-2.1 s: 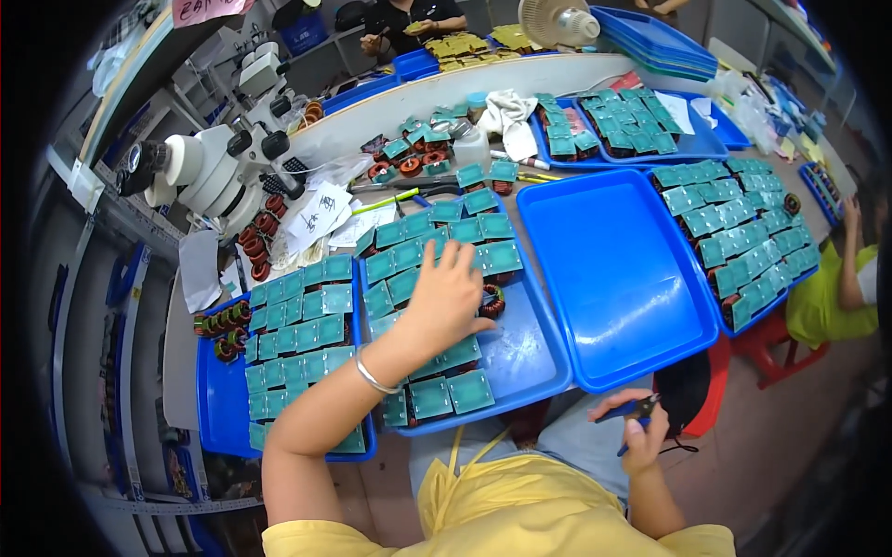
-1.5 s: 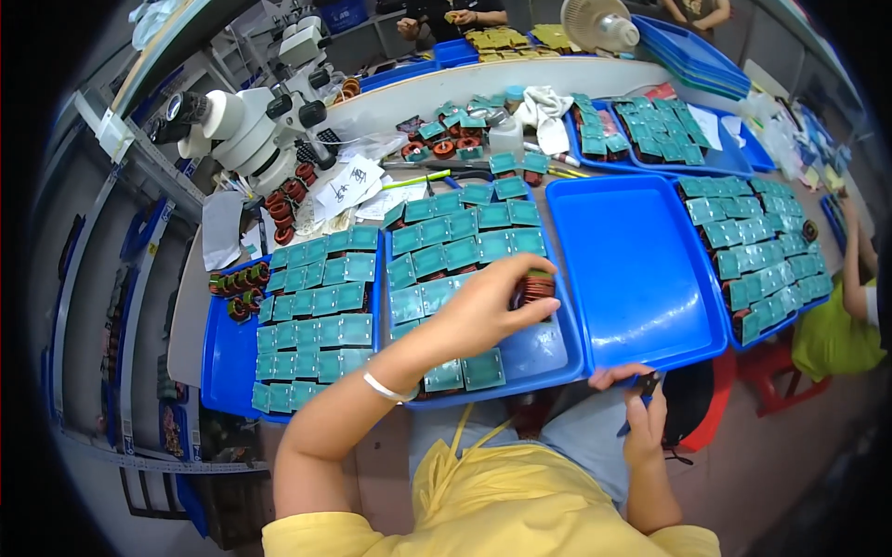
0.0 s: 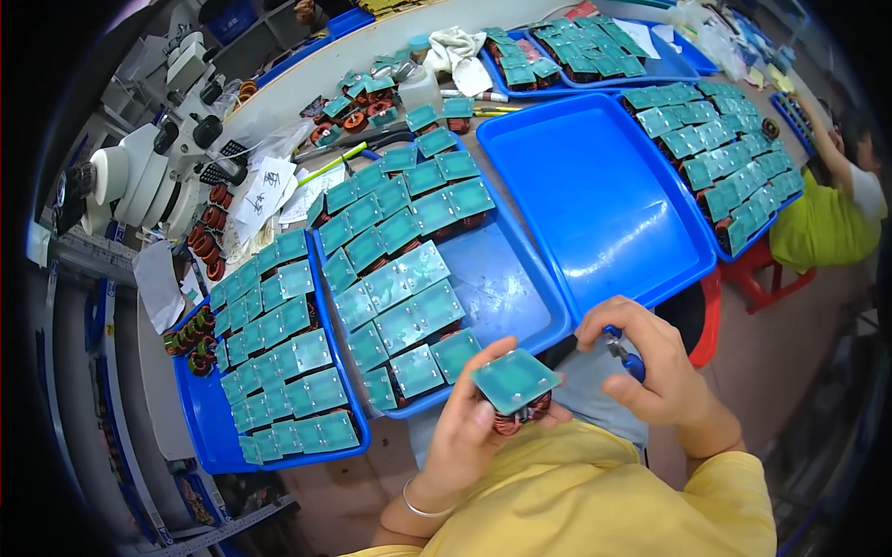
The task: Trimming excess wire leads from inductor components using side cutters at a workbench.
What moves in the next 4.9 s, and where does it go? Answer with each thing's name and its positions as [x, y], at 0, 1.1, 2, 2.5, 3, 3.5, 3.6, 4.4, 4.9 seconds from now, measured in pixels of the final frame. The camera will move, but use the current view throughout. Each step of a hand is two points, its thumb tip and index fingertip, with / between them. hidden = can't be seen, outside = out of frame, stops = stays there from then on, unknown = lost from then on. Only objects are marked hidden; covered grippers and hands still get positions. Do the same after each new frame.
blue-handled side cutters: [624, 356] [614, 441] [627, 438] [642, 416] [642, 417] [646, 420] [640, 427] [640, 443] [643, 428]
copper coil inductor with green board: [516, 389] [558, 432] [616, 424] [640, 437] [654, 433] [664, 398] [666, 398] [668, 403] [690, 387]
left hand: [495, 406]/[514, 342] [591, 472]/[552, 389] [612, 463]/[588, 392] [628, 492]/[595, 407] [628, 478]/[612, 408] [629, 449]/[604, 381] [628, 451]/[606, 382] [623, 463]/[611, 388] [636, 450]/[615, 373]
right hand: [584, 409]/[592, 334] [606, 474]/[630, 413] [617, 453]/[640, 417] [629, 440]/[658, 397] [628, 440]/[662, 399] [632, 447]/[656, 404] [628, 453]/[654, 410] stops

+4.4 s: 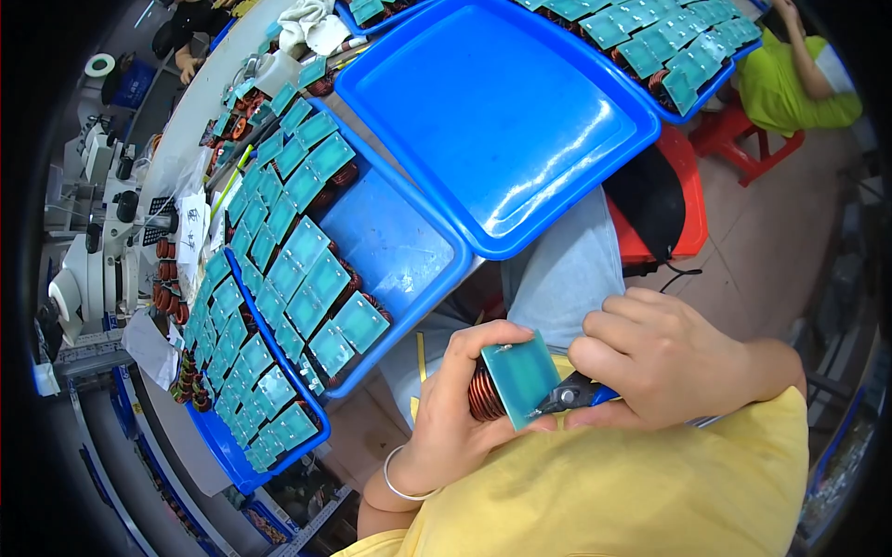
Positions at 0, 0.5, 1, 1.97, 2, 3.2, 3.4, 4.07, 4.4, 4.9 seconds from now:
blue-handled side cutters: [578, 395] [590, 370] [626, 328] [579, 329] [576, 329] outside [447, 0] [419, 274] [438, 274] [503, 270]
copper coil inductor with green board: [513, 382] [522, 364] [508, 366] [459, 349] [456, 349] hidden hidden outside stops
copper coil inductor with green board: [361, 322] [361, 322] [361, 322] [361, 322] [361, 322] [361, 322] [357, 321] [348, 377] [367, 381] [357, 356]
left hand: [563, 422]/[517, 331] [569, 409]/[524, 308] [458, 345]/[535, 310] [406, 328]/[522, 336] [406, 328]/[521, 337] [397, 341]/[352, 304] [388, 338]/[343, 306] [352, 416]/[380, 309] [380, 402]/[390, 321] [367, 388]/[373, 293]
right hand: [565, 420]/[590, 360] [575, 410]/[603, 349] [563, 396]/[558, 299] [519, 378]/[516, 320] [518, 378]/[515, 321] [493, 0]/outside [464, 17]/outside [416, 390]/[345, 294] [423, 395]/[363, 283] [464, 320]/[441, 248]

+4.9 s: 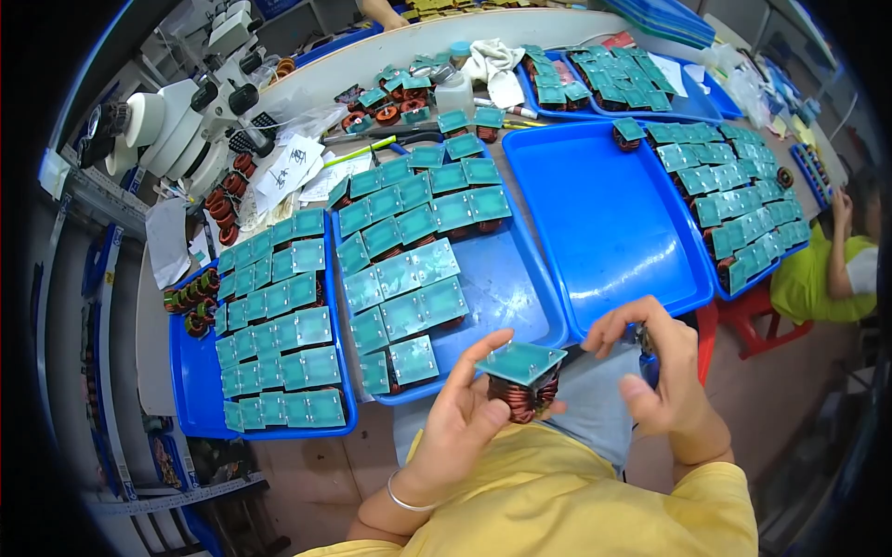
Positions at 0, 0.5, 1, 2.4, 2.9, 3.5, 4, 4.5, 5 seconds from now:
blue-handled side cutters: [647, 356] [579, 418] [581, 432] [580, 438] [600, 409] [599, 405] [605, 414] [600, 421] [626, 414]
copper coil inductor with green board: [521, 377] [508, 395] [519, 416] hidden [541, 444] [552, 440] [560, 444] [556, 448] [544, 429]
left hand: [514, 405]/[511, 334] [557, 440]/[511, 348] [566, 460]/[524, 368] unknown
right hand: [611, 378]/[609, 329] [567, 440]/[594, 388] [571, 460]/[615, 403] [570, 459]/[610, 423] [584, 435]/[624, 386] [583, 436]/[618, 393] [585, 441]/[619, 393] [581, 443]/[616, 399] [586, 456]/[614, 403]

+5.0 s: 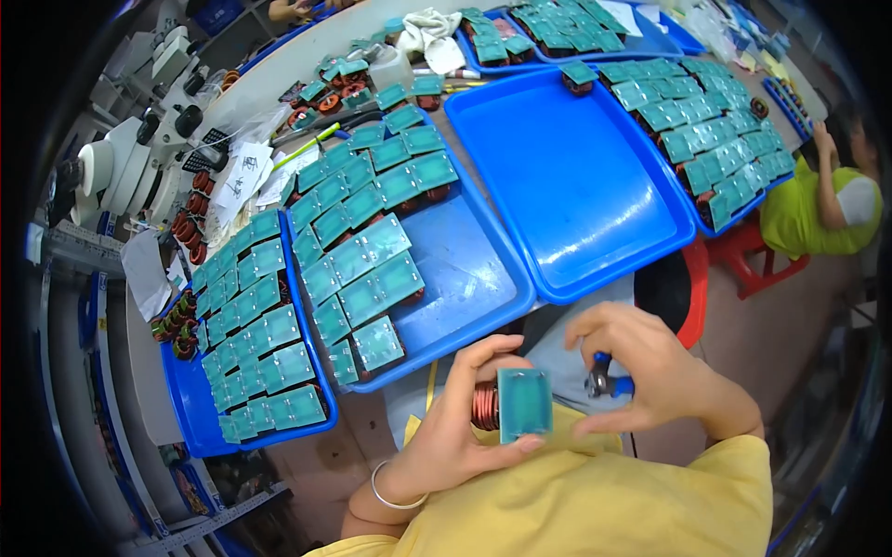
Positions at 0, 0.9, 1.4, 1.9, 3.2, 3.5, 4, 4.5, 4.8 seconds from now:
blue-handled side cutters: [605, 380] [549, 73] [537, 63] [552, 287] [591, 334] [594, 294] [556, 228] [637, 69] [651, 38]
copper coil inductor with green board: [519, 404] hidden hidden [552, 85] stops
copper coil inductor with green board: [399, 277] [413, 293] [401, 303] [467, 356] [480, 377] [363, 318] [528, 231] hidden hidden
left hand: [546, 444]/[517, 339] [428, 319]/[397, 275] [437, 338]/[370, 246] [450, 390]/[453, 280] [438, 411]/[500, 323] [353, 343]/[360, 280] [511, 321]/[478, 259] [483, 322]/[468, 298] [474, 351]/[458, 327]
right hand: [565, 431]/[589, 369] [551, 86]/[558, 59] [526, 82]/[539, 58] [509, 396]/[515, 307] [554, 367]/[562, 331] [565, 319]/[572, 297] [538, 265]/[523, 197] [629, 55]/[623, 37] [654, 48]/[641, 26]

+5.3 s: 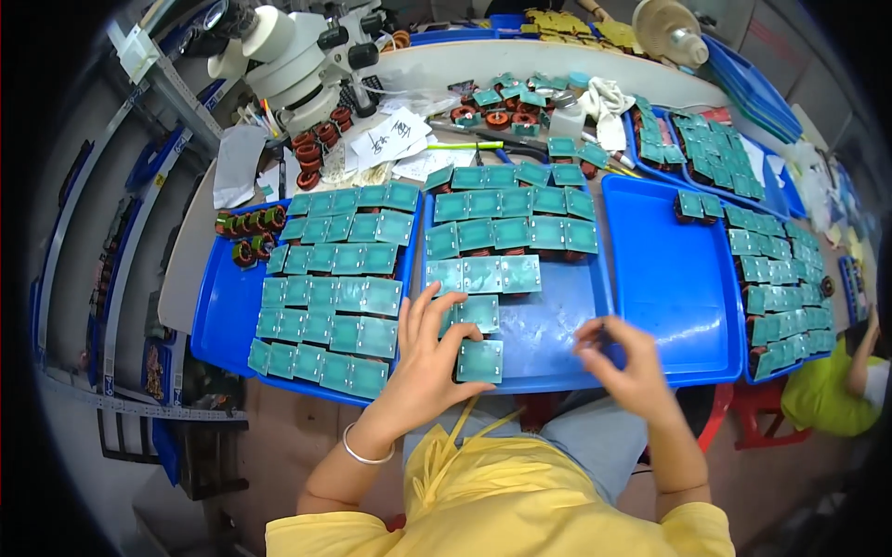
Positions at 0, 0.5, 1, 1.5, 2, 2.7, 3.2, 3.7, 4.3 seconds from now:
blue-handled side cutters: [599, 338] [631, 365] [638, 412] [620, 429] [602, 452] [602, 461] [596, 465] [593, 471] [623, 446]
copper coil inductor with green board: [479, 361] [570, 377] [572, 378] [562, 398] [564, 431] [574, 443] [579, 444] [585, 449] [610, 468]
left hand: [480, 385]/[473, 342] [542, 403]/[536, 330] [566, 402]/[557, 336] [572, 428]/[554, 355] [574, 465]/[564, 382] [573, 476]/[568, 396] [572, 481]/[572, 394] [575, 489]/[586, 407] [570, 503]/[589, 428]
right hand: [585, 353]/[582, 336] [592, 391]/[586, 350] [588, 426]/[613, 388] [597, 446]/[627, 403] [586, 475]/[635, 436] [584, 478]/[643, 452] [576, 489]/[628, 447] [575, 487]/[631, 458] [602, 466]/[650, 432]

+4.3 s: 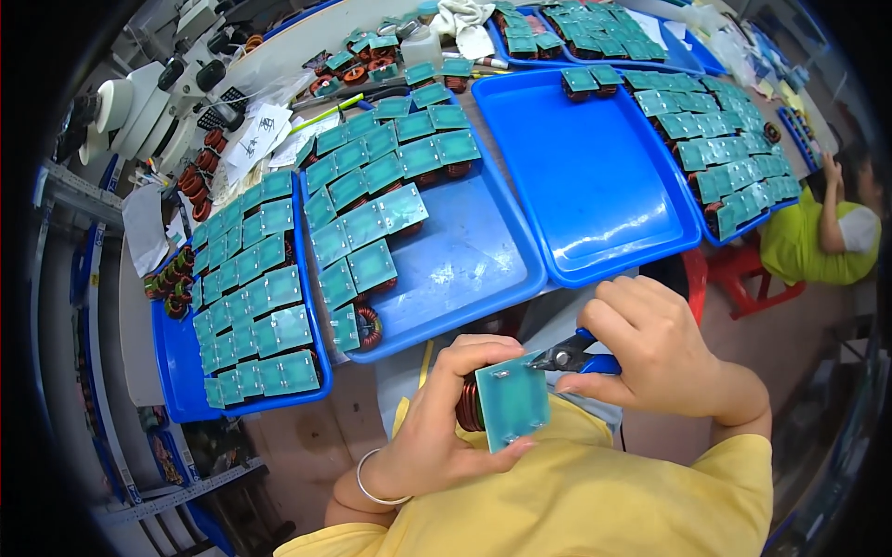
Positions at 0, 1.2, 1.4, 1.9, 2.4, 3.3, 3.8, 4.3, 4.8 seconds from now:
blue-handled side cutters: [571, 358] [569, 354] [591, 367] [592, 412] [555, 313] [547, 79] [540, 255] [571, 278] [663, 85]
copper coil inductor with green board: [507, 401] [524, 386] [511, 367] [486, 349] [507, 356] [546, 135] [552, 78] stops
copper coil inductor with green board: [371, 266] [371, 266] [371, 266] [371, 266] [371, 266] [385, 271] [469, 286] [496, 298] [642, 66]
left hand: [533, 442]/[512, 349] [545, 421]/[534, 339] [524, 403]/[519, 332] [398, 297]/[518, 305] [449, 321]/[526, 328] [394, 295]/[364, 253] [464, 330]/[424, 253] [470, 338]/[441, 296] [387, 343]/[354, 305]
right hand: [554, 389]/[600, 332] [548, 385]/[595, 338] [570, 405]/[602, 347] [607, 427]/[597, 391] [527, 385]/[527, 325] [565, 90]/[547, 64] [510, 289]/[491, 257] [533, 321]/[522, 278] [657, 60]/[641, 69]

